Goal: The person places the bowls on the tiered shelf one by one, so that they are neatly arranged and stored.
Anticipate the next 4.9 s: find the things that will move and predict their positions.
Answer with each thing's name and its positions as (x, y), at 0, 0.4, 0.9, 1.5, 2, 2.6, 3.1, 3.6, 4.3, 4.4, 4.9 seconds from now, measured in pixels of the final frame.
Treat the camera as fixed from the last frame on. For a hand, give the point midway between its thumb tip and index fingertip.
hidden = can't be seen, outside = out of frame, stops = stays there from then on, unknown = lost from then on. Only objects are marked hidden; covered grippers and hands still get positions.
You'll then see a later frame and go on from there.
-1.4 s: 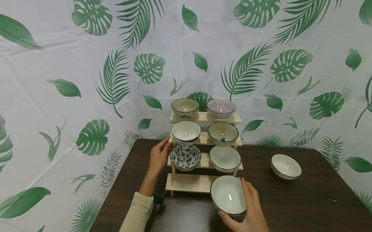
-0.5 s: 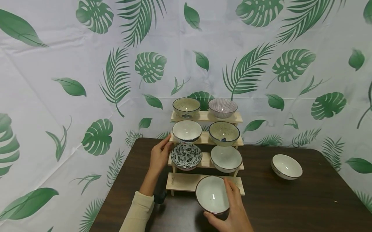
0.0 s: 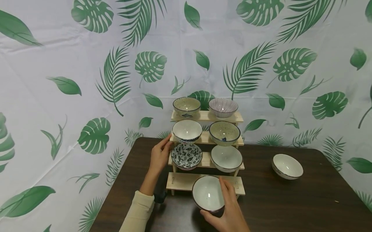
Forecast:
white bowl with brown rim and dark exterior: (209, 194) (206, 193) (202, 191) (199, 187) (196, 184) (192, 182) stops
right hand: (211, 191) (208, 191) (205, 188) (202, 184) (198, 180) (192, 183) (191, 183) (189, 183) (190, 183) (191, 183) (198, 185)

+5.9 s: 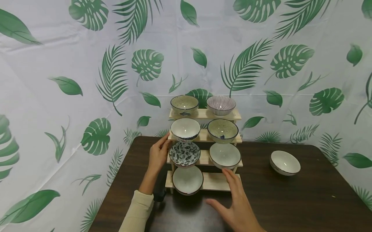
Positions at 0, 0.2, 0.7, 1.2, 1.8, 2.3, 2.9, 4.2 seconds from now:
right hand: (216, 183) (221, 181) (234, 178) (250, 173) (264, 169) (272, 168) (281, 168) (289, 167)

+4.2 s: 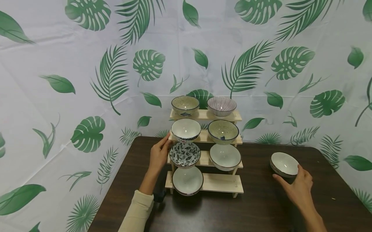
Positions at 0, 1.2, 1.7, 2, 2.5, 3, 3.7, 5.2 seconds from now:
white bowl with thin dark rim and patterned exterior: (285, 165) (285, 165) (284, 164) (285, 165) (284, 167) (279, 165) (273, 169) (267, 178)
right hand: (290, 169) (288, 163) (287, 161) (287, 162) (286, 164) (282, 160) (275, 163) (269, 173)

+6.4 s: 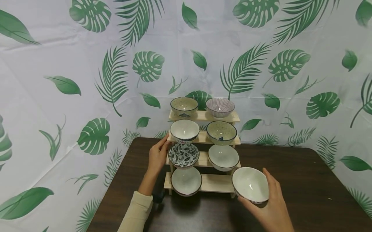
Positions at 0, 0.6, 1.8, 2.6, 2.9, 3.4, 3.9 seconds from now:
white bowl with thin dark rim and patterned exterior: (251, 186) (244, 189) (231, 189) (224, 184) (224, 183) (224, 183) hidden
right hand: (252, 182) (245, 184) (232, 185) (225, 182) stops

